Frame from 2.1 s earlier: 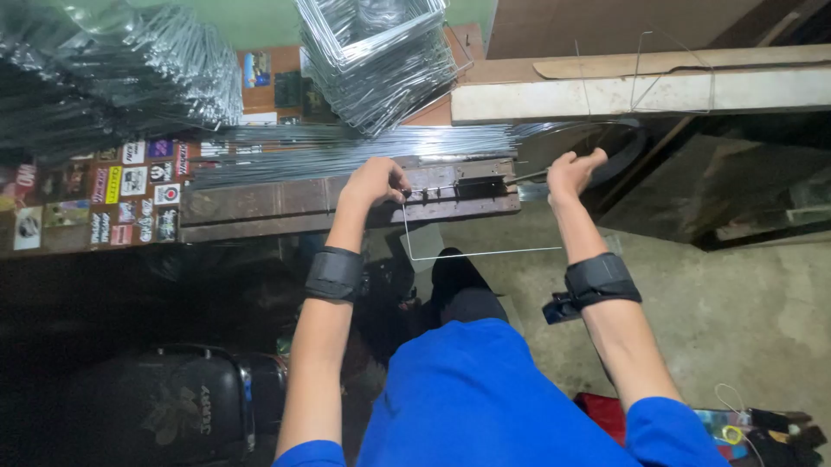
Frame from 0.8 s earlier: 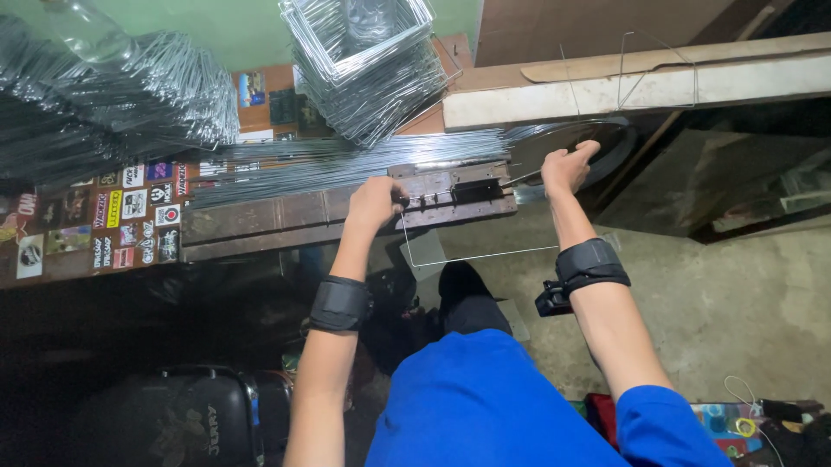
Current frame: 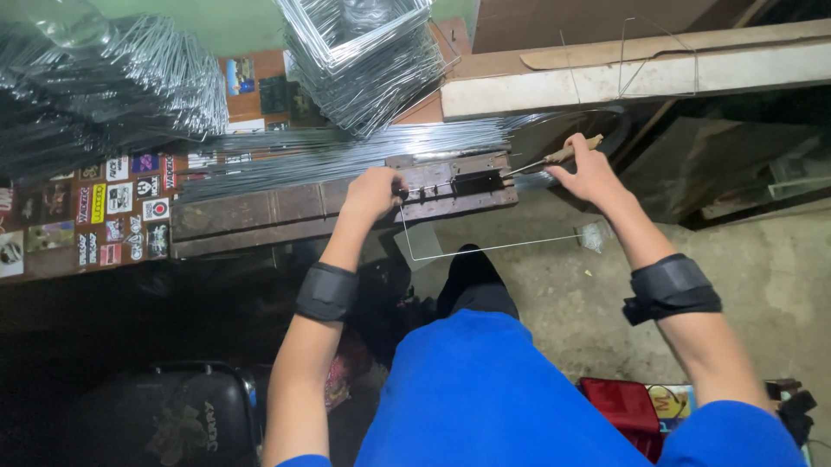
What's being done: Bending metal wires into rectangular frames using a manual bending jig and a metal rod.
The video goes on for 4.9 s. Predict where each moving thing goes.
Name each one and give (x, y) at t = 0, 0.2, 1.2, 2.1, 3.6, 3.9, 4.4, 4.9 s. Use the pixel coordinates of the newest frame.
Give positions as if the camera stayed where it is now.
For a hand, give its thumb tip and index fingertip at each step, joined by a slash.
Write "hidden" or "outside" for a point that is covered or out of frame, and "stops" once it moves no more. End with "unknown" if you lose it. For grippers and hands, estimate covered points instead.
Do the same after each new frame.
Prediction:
metal bending rod with handle: (553, 157) (550, 163) (544, 155) (540, 164) (558, 197) (508, 258) (493, 195) (472, 184)
bent metal wire frame: (408, 232) (405, 237) (402, 240) (404, 240) (403, 239) (407, 240) (370, 204) (388, 219)
left hand: (398, 201)/(401, 187) (393, 200)/(400, 192) (393, 206)/(393, 191) (396, 208)/(395, 193) (394, 208)/(394, 194) (394, 206)/(394, 195) (370, 192)/(373, 175) (384, 197)/(376, 177)
right hand: (548, 168)/(567, 145) (566, 165)/(573, 158) (541, 165)/(565, 150) (540, 168)/(562, 158) (546, 209)/(568, 210) (510, 264)/(523, 249) (505, 176)/(484, 170) (496, 172)/(470, 170)

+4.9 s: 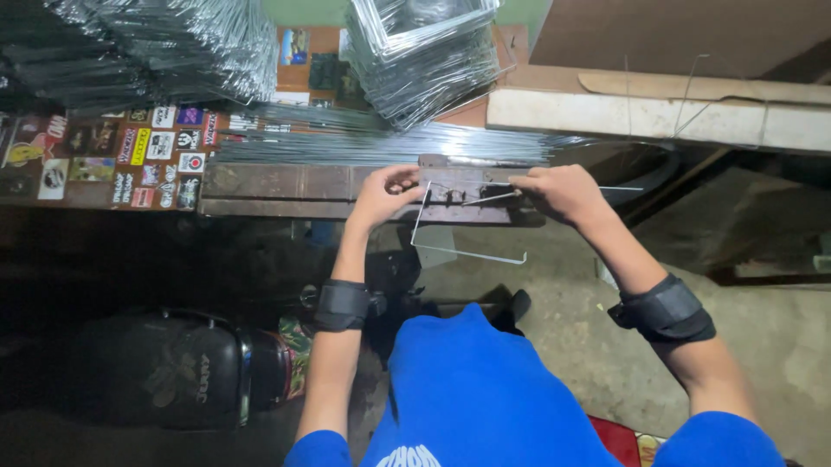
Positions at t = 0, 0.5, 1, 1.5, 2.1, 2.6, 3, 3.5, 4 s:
metal bending rod with handle: (512, 195) (522, 196) (572, 173) (561, 164) (543, 162) (545, 172) (553, 178) (559, 188) (569, 190)
bent metal wire frame: (421, 214) (423, 229) (420, 234) (417, 235) (419, 240) (419, 240) (423, 238) (419, 237) (415, 232)
left hand: (420, 192)/(417, 170) (422, 199)/(422, 188) (419, 204)/(432, 188) (419, 202)/(428, 190) (422, 207)/(428, 194) (418, 190)/(424, 194) (423, 209)/(429, 192) (417, 206)/(425, 192) (415, 204)/(422, 189)
right hand: (539, 187)/(513, 181) (545, 180)/(505, 177) (588, 184)/(570, 161) (557, 184)/(581, 152) (547, 179)/(561, 131) (549, 185)/(567, 148) (557, 189)/(582, 155) (557, 195)/(585, 176) (557, 194)/(581, 190)

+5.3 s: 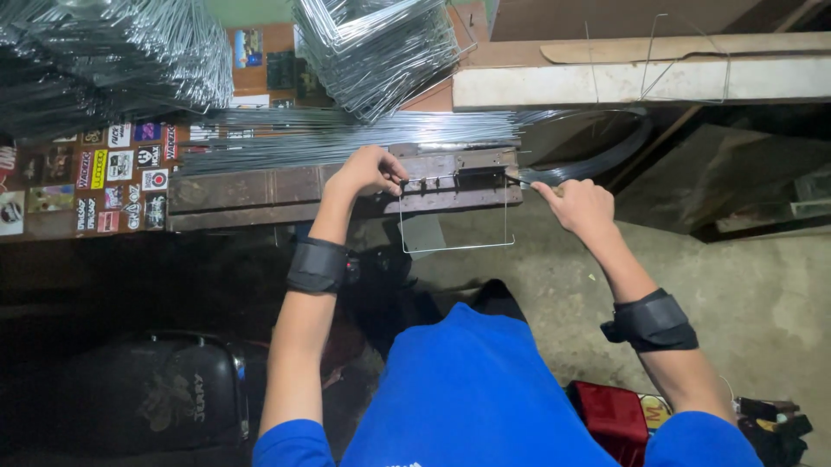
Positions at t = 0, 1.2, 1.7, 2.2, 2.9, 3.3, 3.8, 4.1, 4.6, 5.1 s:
metal bending rod with handle: (541, 188) (554, 188) (538, 226) (527, 206) (493, 163) (504, 162) (538, 156) (547, 151) (536, 145) (525, 139)
bent metal wire frame: (401, 221) (405, 225) (401, 223) (405, 222) (476, 277) (489, 279) (480, 288) (482, 286) (484, 286) (491, 287)
left hand: (396, 194)/(402, 178) (403, 200)/(406, 184) (401, 191)/(403, 180) (416, 187)/(403, 184) (438, 197)/(432, 162) (438, 197)/(434, 166) (426, 191)/(436, 179) (428, 189)/(438, 180) (428, 186)/(440, 176) (438, 189)/(441, 171)
right hand: (535, 187)/(567, 202) (549, 191)/(574, 192) (528, 233)/(530, 225) (513, 224)/(513, 222) (510, 178)/(498, 171) (515, 177)/(507, 167) (539, 169)/(541, 159) (559, 157)/(559, 148) (533, 149)/(546, 137) (525, 153)/(530, 130)

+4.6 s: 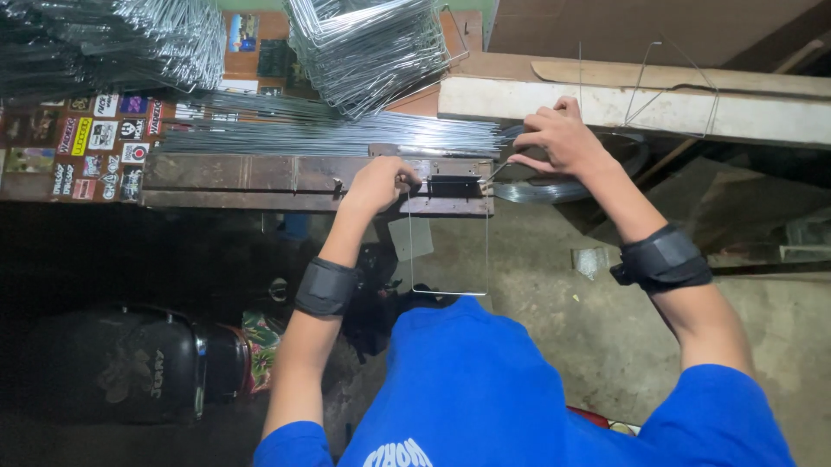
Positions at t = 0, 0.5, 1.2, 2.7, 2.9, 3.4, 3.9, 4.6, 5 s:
metal bending rod with handle: (514, 157) (504, 150) (501, 151) (522, 169) (524, 170) (520, 196) (513, 209) (529, 208) (485, 254)
right hand: (510, 161)/(525, 150) (502, 163)/(510, 142) (503, 160)/(509, 144) (514, 170)/(541, 164) (514, 177)/(539, 170) (511, 197)/(534, 210) (508, 207)/(532, 225) (507, 235)/(535, 216) (470, 260)/(469, 256)

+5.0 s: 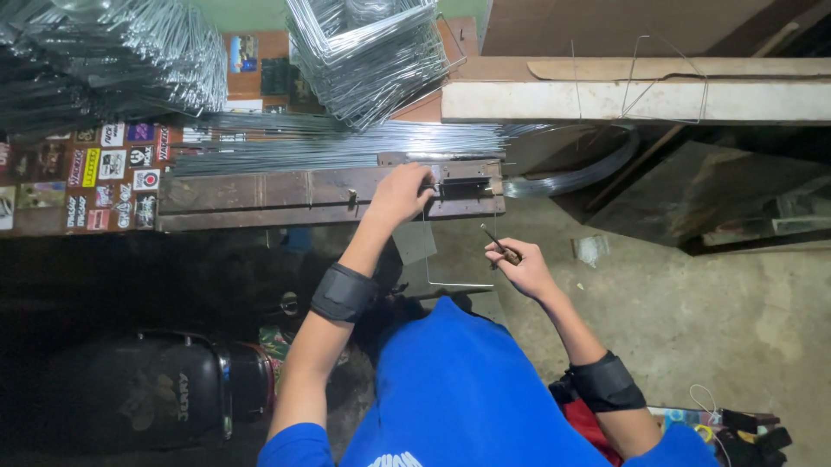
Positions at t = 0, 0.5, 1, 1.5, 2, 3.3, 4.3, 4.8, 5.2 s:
metal bending rod with handle: (504, 249) (523, 234) (510, 221) (509, 212) (525, 183) (459, 171) (435, 129) (437, 124) (432, 119)
bent metal wire frame: (461, 284) (466, 263) (451, 268) (454, 264) (425, 204) hidden hidden hidden hidden
left hand: (430, 191)/(428, 180) (396, 181)/(398, 169) (382, 185)/(380, 175) (383, 183)/(384, 174) (371, 151)/(368, 143) (360, 82)/(335, 59) (345, 138)/(339, 142) stops
right hand: (490, 255)/(489, 251) (491, 234)/(491, 218) (477, 223)/(475, 209) (479, 216)/(476, 210) (498, 189)/(507, 164) (448, 184)/(449, 159) (448, 136)/(447, 134) (445, 131)/(445, 127) (439, 131)/(438, 116)

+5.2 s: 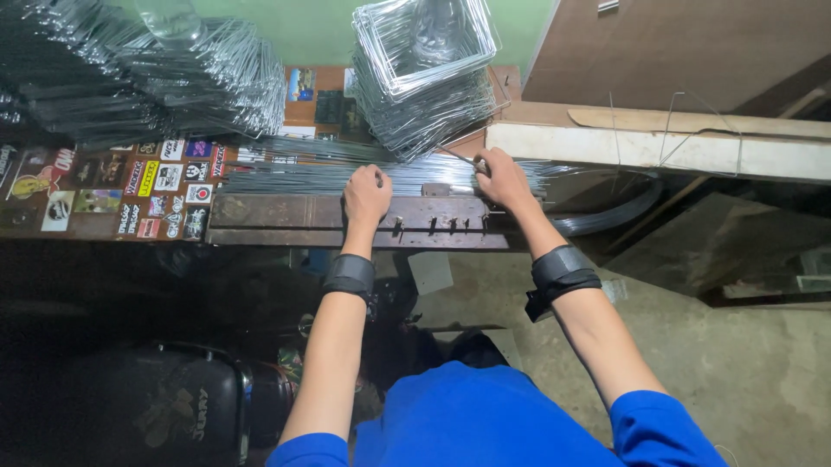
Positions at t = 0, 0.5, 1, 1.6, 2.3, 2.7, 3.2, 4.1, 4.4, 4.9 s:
metal bending rod with handle: (473, 161) (478, 155) (500, 151) (508, 155) (500, 159) (562, 183) (580, 207) (628, 205) (579, 204) (580, 204)
straight metal wire: hidden hidden hidden (450, 157) (453, 167) (503, 187) (533, 213) (586, 219) stops
left hand: (384, 173)/(380, 177) (386, 177)/(372, 160) (389, 177)/(378, 165) (390, 176)/(371, 157) (386, 178)/(372, 157) (381, 198)/(378, 183) (412, 211)/(408, 201) (404, 211)/(401, 204) (410, 209)/(404, 208) (424, 209)/(405, 205)
right hand: (479, 172)/(478, 158) (479, 166)/(478, 160) (496, 157)/(494, 154) (500, 164)/(497, 160) (502, 168)/(499, 160) (556, 193)/(552, 186) (557, 218)/(566, 213) (594, 217)/(613, 217) (561, 217)/(575, 215) (561, 213)/(576, 217)

